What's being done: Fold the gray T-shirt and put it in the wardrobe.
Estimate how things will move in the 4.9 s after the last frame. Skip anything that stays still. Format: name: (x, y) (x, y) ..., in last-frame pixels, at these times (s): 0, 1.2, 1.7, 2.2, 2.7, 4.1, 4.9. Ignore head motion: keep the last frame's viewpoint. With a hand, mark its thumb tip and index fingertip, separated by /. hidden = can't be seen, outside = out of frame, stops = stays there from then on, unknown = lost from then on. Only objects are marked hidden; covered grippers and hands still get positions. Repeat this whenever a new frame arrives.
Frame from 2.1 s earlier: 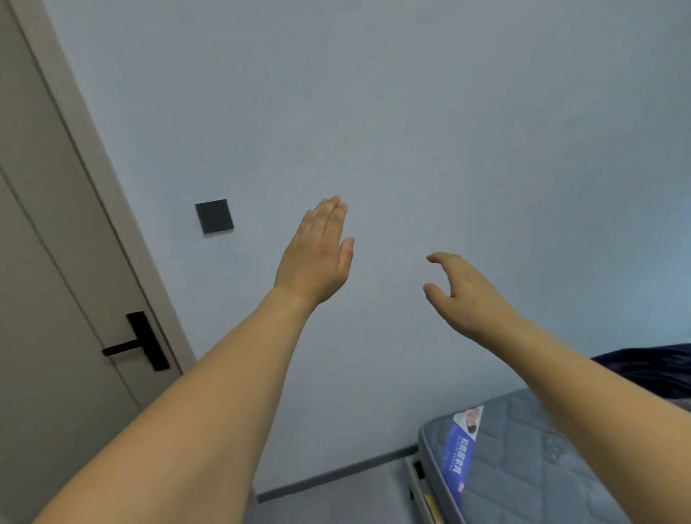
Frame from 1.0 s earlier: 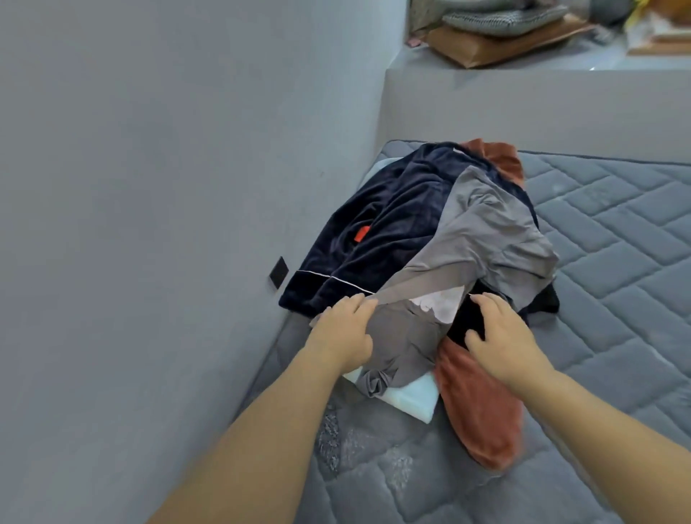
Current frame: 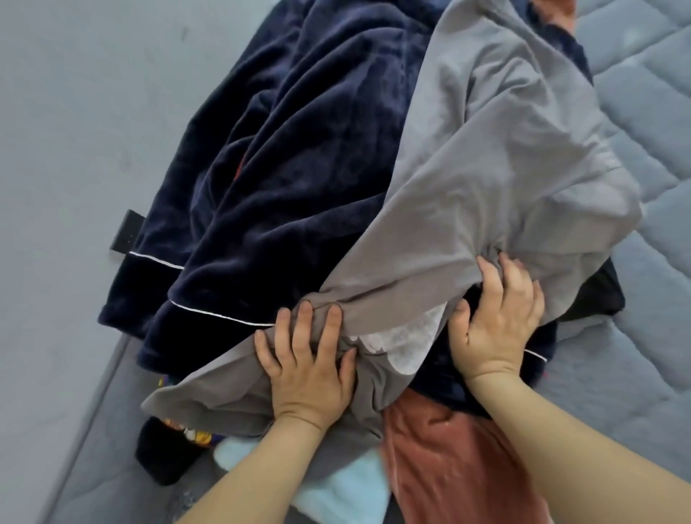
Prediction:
gray T-shirt: (448, 221) outside outside hidden outside outside outside
left hand: (349, 345)/(333, 302) outside outside outside outside outside outside
right hand: (463, 297)/(488, 259) outside outside outside outside outside outside

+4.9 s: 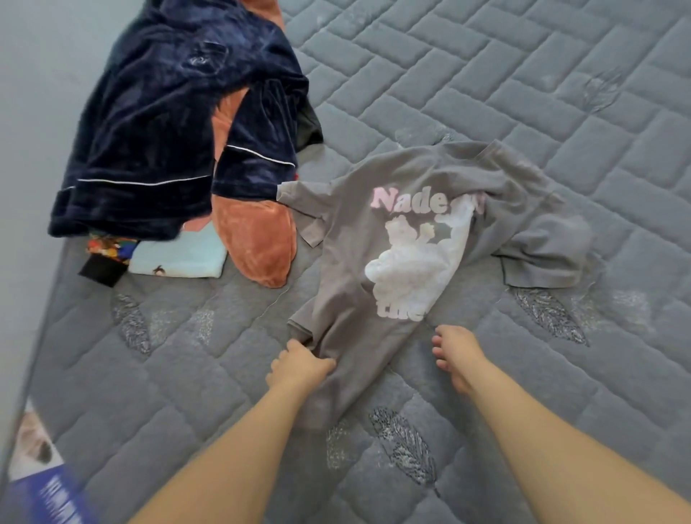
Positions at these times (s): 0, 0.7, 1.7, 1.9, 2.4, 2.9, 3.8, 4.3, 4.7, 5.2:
gray T-shirt: (410, 259) (398, 247) (428, 311) (431, 314) (434, 308) (422, 306) (472, 302) (443, 311) (443, 285) (438, 269)
left hand: (332, 363)/(298, 355) (226, 345)/(227, 341) (303, 409)/(299, 392) (410, 421)/(401, 397) (446, 354)/(445, 344) (518, 292)/(510, 291) (577, 292)/(559, 297) (414, 142)/(404, 142) (407, 126)/(401, 128) (406, 174)/(396, 156)
right hand: (437, 338)/(436, 333) (416, 333)/(409, 329) (582, 499)/(589, 477) (564, 460)/(573, 427) (548, 337)/(557, 334) (549, 241)/(570, 242) (622, 226)/(626, 205) (508, 160)/(519, 161) (534, 142)/(528, 137) (446, 185)/(453, 164)

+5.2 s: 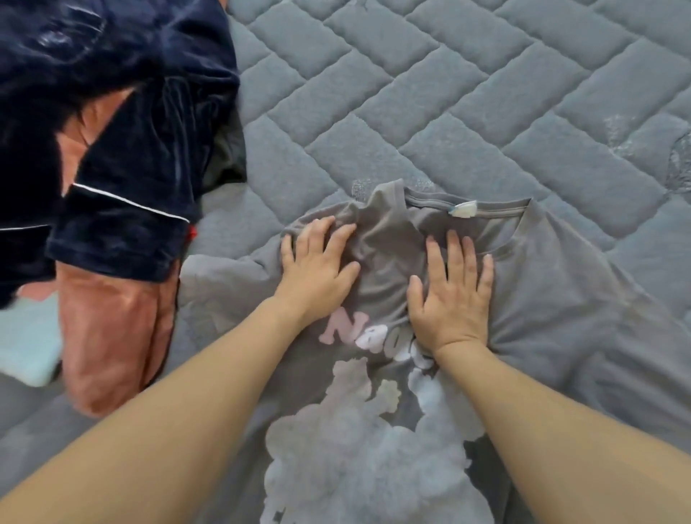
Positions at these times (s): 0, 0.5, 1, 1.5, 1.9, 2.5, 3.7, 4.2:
gray T-shirt: (378, 421) (367, 406) (359, 425) (374, 413) (377, 391) (390, 365) (388, 441) (360, 424)
left hand: (355, 259)/(347, 222) (317, 211)/(289, 200) (220, 245)/(184, 234) (299, 222)/(302, 204) (375, 192)/(372, 194) (375, 199)/(374, 189) (338, 296)/(341, 272) (218, 262)/(187, 262)
right hand: (416, 282)/(434, 246) (418, 281)/(438, 243) (419, 282)/(438, 243) (418, 282)/(438, 243) (418, 281)/(436, 242) (468, 260)/(470, 227) (508, 350)/(510, 333) (334, 278)/(336, 238)

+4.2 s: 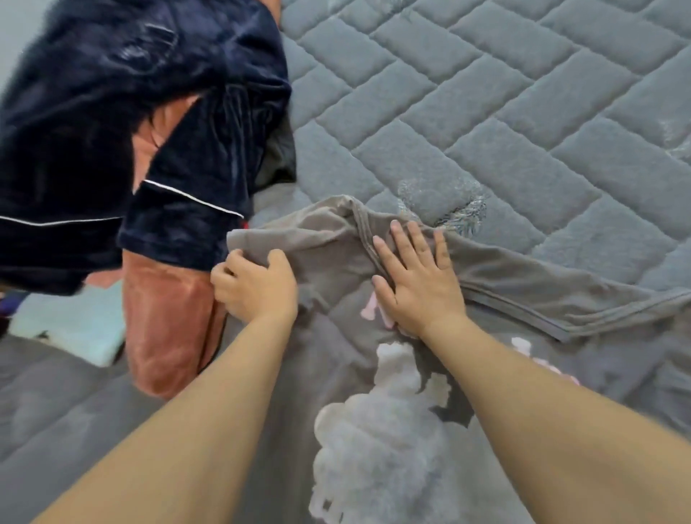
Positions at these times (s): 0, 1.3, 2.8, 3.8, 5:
gray T-shirt: (405, 416) (416, 429) (461, 497) outside (417, 506)
left hand: (271, 253)/(240, 253) (385, 280)/(396, 255) outside (474, 517)/(459, 505) outside
right hand: (380, 271)/(381, 234) (478, 269)/(510, 231) outside (657, 492)/(640, 455) outside

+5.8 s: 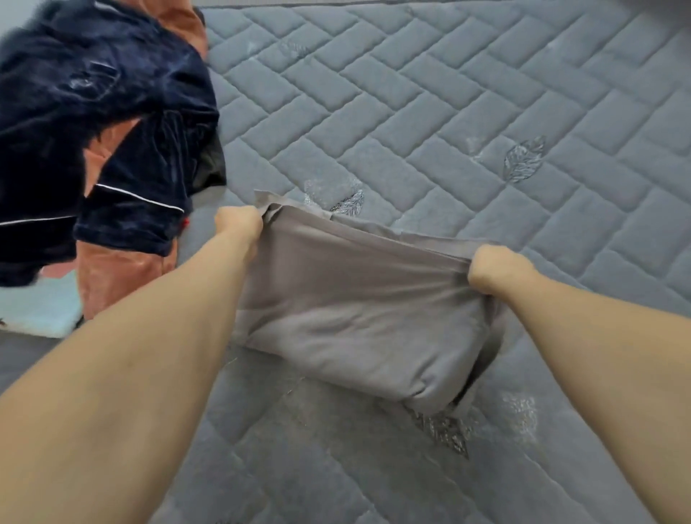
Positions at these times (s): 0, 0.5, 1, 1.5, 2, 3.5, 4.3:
gray T-shirt: (367, 308) (360, 297) (359, 297) (378, 294) (377, 301) (380, 302) (350, 304)
left hand: (256, 213)/(248, 213) (288, 235)/(260, 224) (287, 231)/(259, 219) (342, 331)/(339, 299) (363, 375)/(361, 360) (351, 363)/(355, 353) (267, 305)/(242, 278)
right hand: (483, 272)/(484, 269) (440, 258)/(453, 246) (439, 258)/(452, 245) (471, 307)/(484, 300) (455, 391)/(452, 388) (458, 369)/(477, 335) (276, 234)/(297, 200)

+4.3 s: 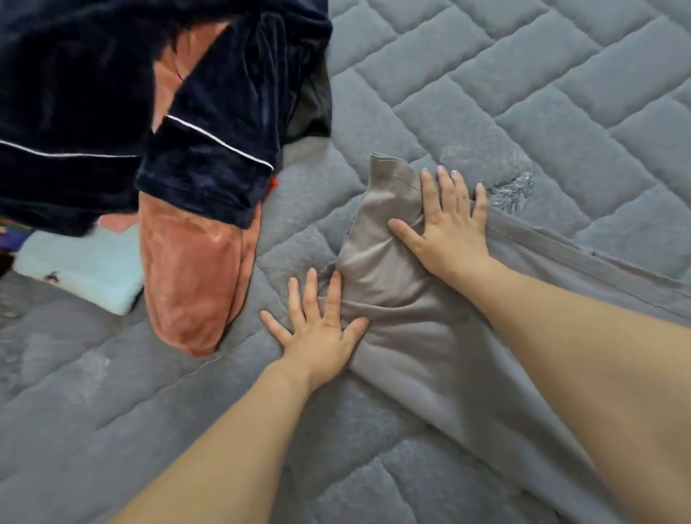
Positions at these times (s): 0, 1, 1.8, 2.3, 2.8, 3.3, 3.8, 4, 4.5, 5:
gray T-shirt: (486, 340) (497, 393) outside outside (416, 489) (419, 487) (409, 475) (415, 481) outside hidden
left hand: (366, 316)/(336, 271) (335, 309)/(336, 307) outside outside (288, 458)/(281, 458) (299, 469)/(293, 467) (273, 469)/(272, 458) (314, 444)/(290, 428) outside unknown
right hand: (394, 219)/(427, 171) (432, 198)/(427, 189) outside (521, 439)/(526, 423) (397, 317)/(409, 313) (397, 328)/(429, 312) (406, 303)/(437, 299) (387, 325)/(414, 309) (316, 466)/(318, 493) unknown

